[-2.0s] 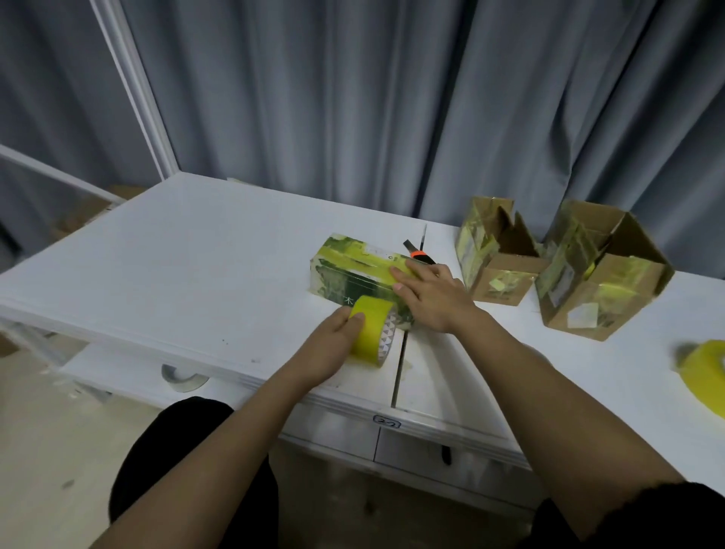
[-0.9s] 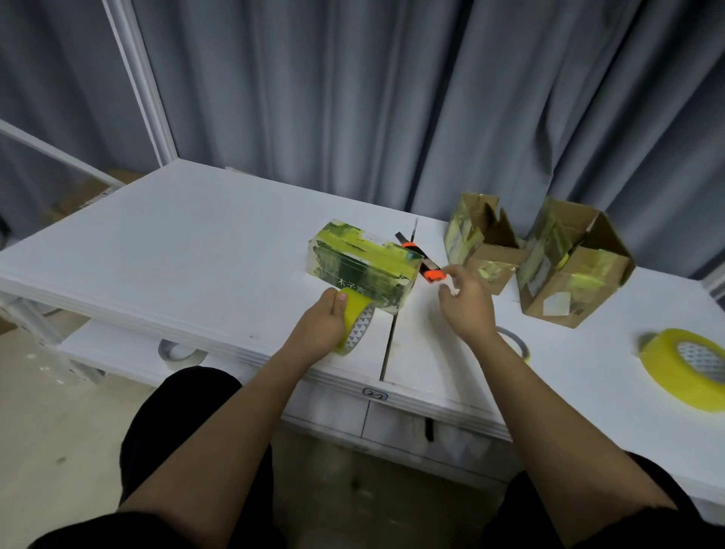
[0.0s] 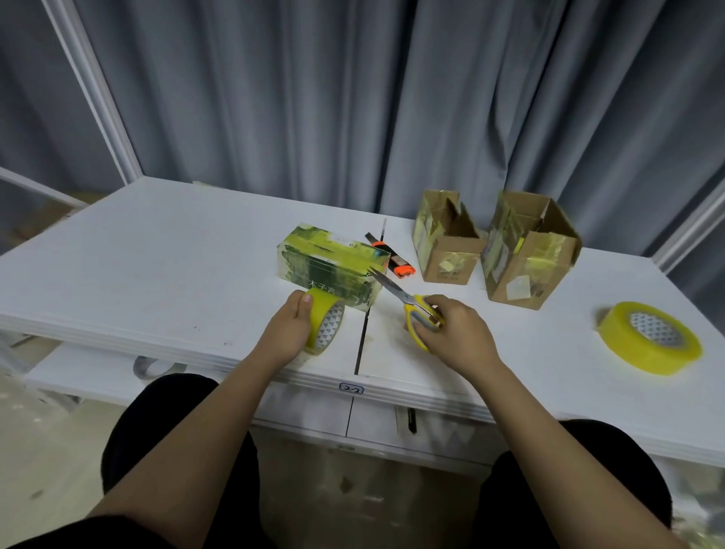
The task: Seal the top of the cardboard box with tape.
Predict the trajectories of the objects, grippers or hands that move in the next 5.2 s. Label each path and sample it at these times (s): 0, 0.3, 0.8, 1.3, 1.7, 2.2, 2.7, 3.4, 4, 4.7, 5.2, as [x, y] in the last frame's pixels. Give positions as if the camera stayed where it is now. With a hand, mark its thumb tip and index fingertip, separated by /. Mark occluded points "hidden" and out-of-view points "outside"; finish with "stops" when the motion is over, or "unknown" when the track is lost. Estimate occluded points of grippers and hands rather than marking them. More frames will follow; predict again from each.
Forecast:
green printed cardboard box: [332, 266] [332, 266] [332, 266] [332, 266] [332, 266] [332, 266] [332, 266] [332, 266] [341, 272] [347, 267] [346, 267]
small yellow tape roll: [323, 321] [321, 321] [321, 321] [320, 321] [320, 320] [320, 320] [318, 319] [272, 314] [279, 323] stops
yellow and grey scissors: [412, 306] [405, 304] [396, 321] [379, 316] [367, 304] [369, 309] [370, 306] [379, 312] [386, 303] [396, 304] [392, 341]
left hand: [308, 292]/[311, 308] [307, 293]/[309, 310] [306, 295]/[309, 310] [305, 297]/[310, 311] [304, 297]/[309, 312] [305, 297]/[309, 312] [299, 298]/[313, 308] [267, 311]/[272, 310] [322, 284]/[364, 263] [326, 274]/[368, 259] [326, 276]/[371, 258]
right hand: [410, 318]/[421, 298] [409, 321]/[423, 298] [382, 325]/[408, 328] [363, 310]/[393, 327] [351, 302]/[370, 314] [354, 314]/[375, 316] [352, 307]/[379, 311] [363, 309]/[392, 314] [381, 314]/[398, 295] [394, 325]/[410, 296] [388, 370]/[411, 340]

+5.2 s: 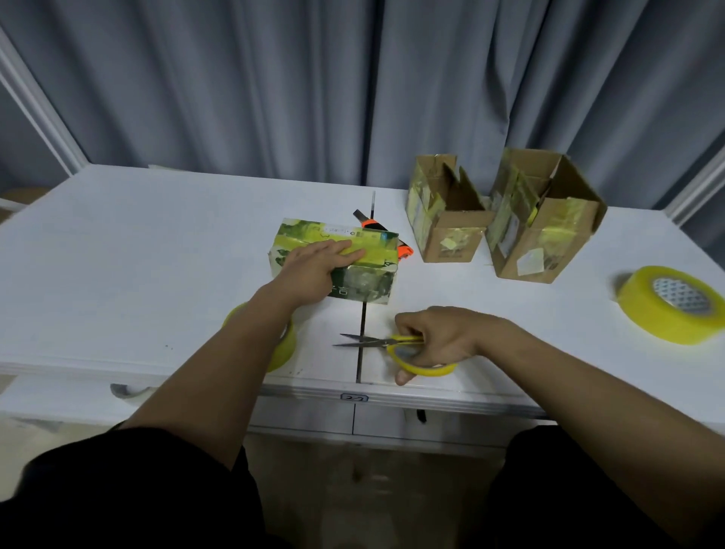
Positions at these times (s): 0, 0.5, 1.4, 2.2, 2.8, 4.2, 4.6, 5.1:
small yellow tape roll: [263, 337] [263, 337] [263, 337] [258, 331] [342, 339] [328, 330] [316, 333] [336, 343]
yellow and grey scissors: [397, 344] [412, 321] [414, 322] [410, 316] [469, 319] [459, 322] stops
left hand: [312, 272]/[363, 245] [319, 267]/[358, 242] [322, 270]/[339, 231] [309, 336]/[277, 324] [343, 352]/[343, 340] [339, 340]/[337, 317] [337, 339]/[334, 310] [365, 367]/[346, 350]
right hand: [395, 380]/[418, 339] [419, 317]/[419, 306] [353, 283]/[354, 241] [430, 331]/[425, 305] [475, 333]/[482, 315] [374, 305]/[377, 236] [352, 309]/[352, 279] [362, 282]/[350, 293]

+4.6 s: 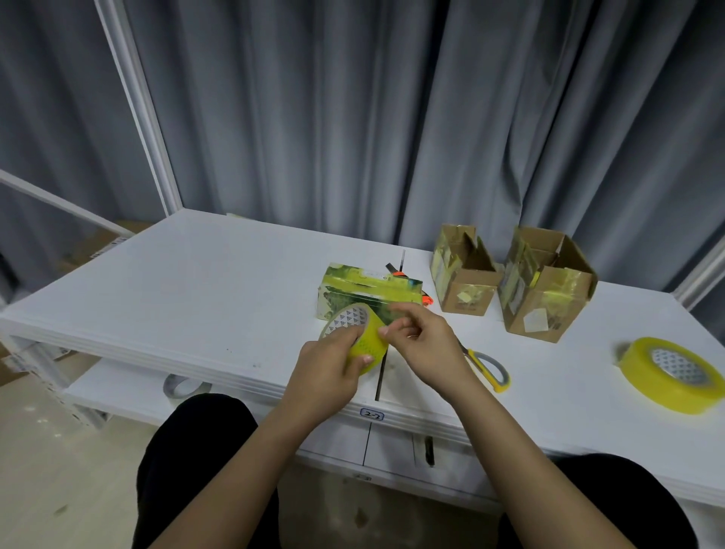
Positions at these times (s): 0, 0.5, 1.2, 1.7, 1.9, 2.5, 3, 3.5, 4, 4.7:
green printed cardboard box: [369, 294] [369, 294] [369, 294] [374, 297] [373, 301] [372, 318] [364, 311] [341, 314] stops
small yellow tape roll: [355, 337] [369, 345] [374, 344] [402, 326] [406, 325] [426, 316] [427, 290] [371, 290] [312, 295] [275, 297]
left hand: [367, 349]/[367, 328] [387, 371]/[374, 357] [388, 338]/[381, 335] [337, 300]/[343, 270] [337, 302]/[347, 275] [377, 358]/[376, 320] [360, 328]/[357, 312] [371, 313]/[366, 297] [301, 273]/[300, 293] [287, 277]/[267, 292]
right hand: [381, 327]/[383, 306] [391, 309]/[381, 315] [404, 274]/[401, 277] [413, 273]/[409, 278] [419, 267]/[416, 271] [439, 252]/[434, 256] [441, 215]/[436, 221] [385, 211]/[382, 217] [373, 228]/[369, 231] [380, 256]/[382, 265]

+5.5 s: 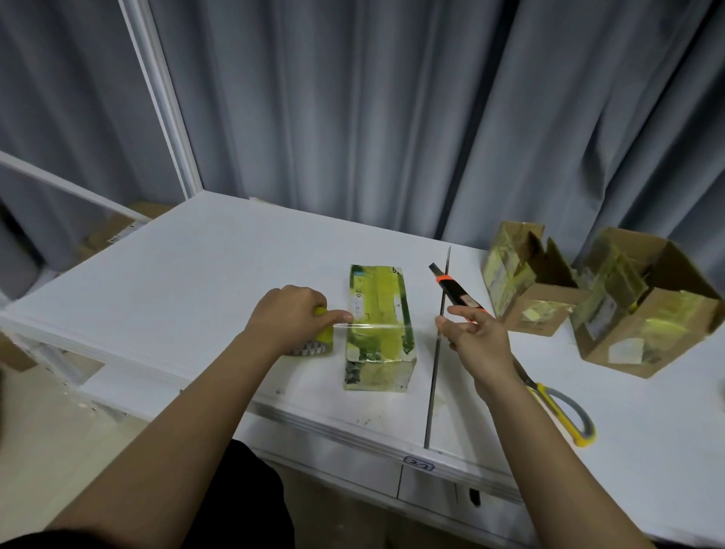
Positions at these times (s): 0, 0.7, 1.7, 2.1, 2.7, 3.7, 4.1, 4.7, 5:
green printed cardboard box: [379, 328] [379, 328] [379, 328] [379, 328] [378, 328] [353, 302] [361, 299] [371, 352] [363, 341]
small yellow tape roll: [308, 332] [307, 335] [307, 344] [306, 345] [307, 348] [376, 362] [375, 363] [441, 336] [419, 296]
left hand: [353, 310]/[308, 320] [357, 316]/[310, 321] [355, 324]/[313, 330] [356, 323]/[319, 332] [356, 324]/[315, 336] [375, 334]/[364, 359] [358, 311]/[355, 313] [382, 320]/[368, 303] [404, 360]/[371, 291]
right hand: [437, 314]/[446, 307] [439, 314]/[450, 306] [428, 332]/[442, 325] [465, 334]/[451, 320] [396, 340]/[417, 321] [403, 315]/[386, 293] [382, 355]/[387, 379] [434, 336]/[453, 302] [425, 273]/[433, 257]

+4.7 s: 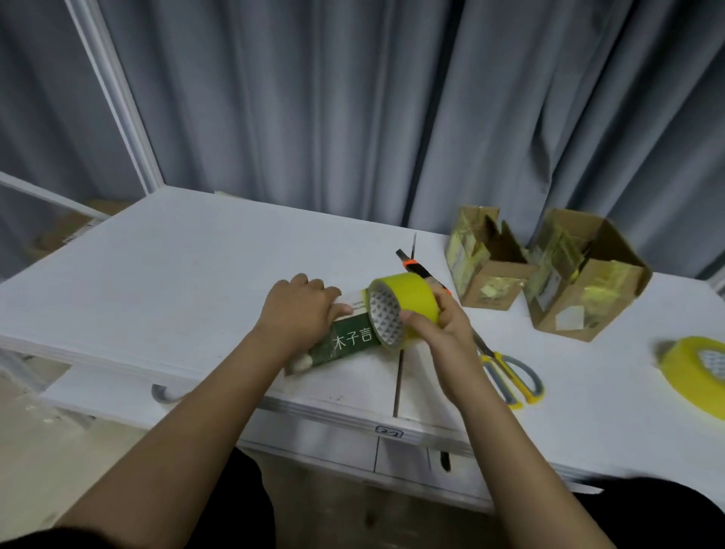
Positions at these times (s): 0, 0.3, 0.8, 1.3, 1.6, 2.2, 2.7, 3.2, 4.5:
green printed cardboard box: [342, 334] [333, 324] [324, 322] [332, 323] [332, 323] [333, 325] [342, 332] [349, 327] [354, 326]
small yellow tape roll: [402, 310] [381, 275] [387, 294] [399, 346] [400, 350] [402, 344] [380, 278] [423, 352] [420, 366]
left hand: [349, 300]/[336, 287] [371, 337]/[338, 275] [357, 324]/[331, 270] [359, 329]/[333, 267] [365, 331]/[384, 270] [373, 326]/[385, 284] [381, 349]/[351, 288] [383, 342]/[357, 285] [390, 345]/[380, 285]
right hand: [396, 310]/[412, 278] [385, 253]/[393, 238] [386, 283]/[382, 250] [397, 336]/[384, 306] [399, 341]/[388, 307] [393, 360]/[408, 308] [373, 280]/[380, 242] [416, 331]/[406, 311] [407, 387]/[437, 326]

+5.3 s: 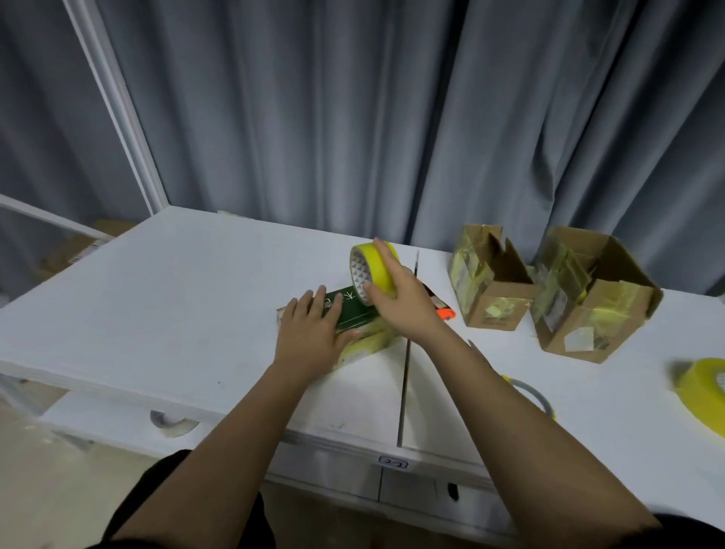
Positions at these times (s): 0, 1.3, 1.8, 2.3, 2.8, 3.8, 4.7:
green printed cardboard box: [342, 328] [361, 339] [361, 335] [362, 332] [368, 321] stops
small yellow tape roll: [373, 273] [440, 335] [416, 311] [425, 401] [421, 393] [418, 393] [409, 393]
left hand: [360, 329]/[337, 293] [383, 318]/[383, 301] [384, 350]/[365, 296] [383, 347]/[364, 292] [379, 333]/[368, 281] [413, 311]/[402, 282] [411, 381]/[418, 389]
right hand: [366, 281]/[375, 237] [429, 340]/[454, 285] [428, 278]/[418, 272] [425, 356]/[410, 356] [420, 362]/[417, 344] [416, 364]/[413, 356] [424, 325]/[409, 300]

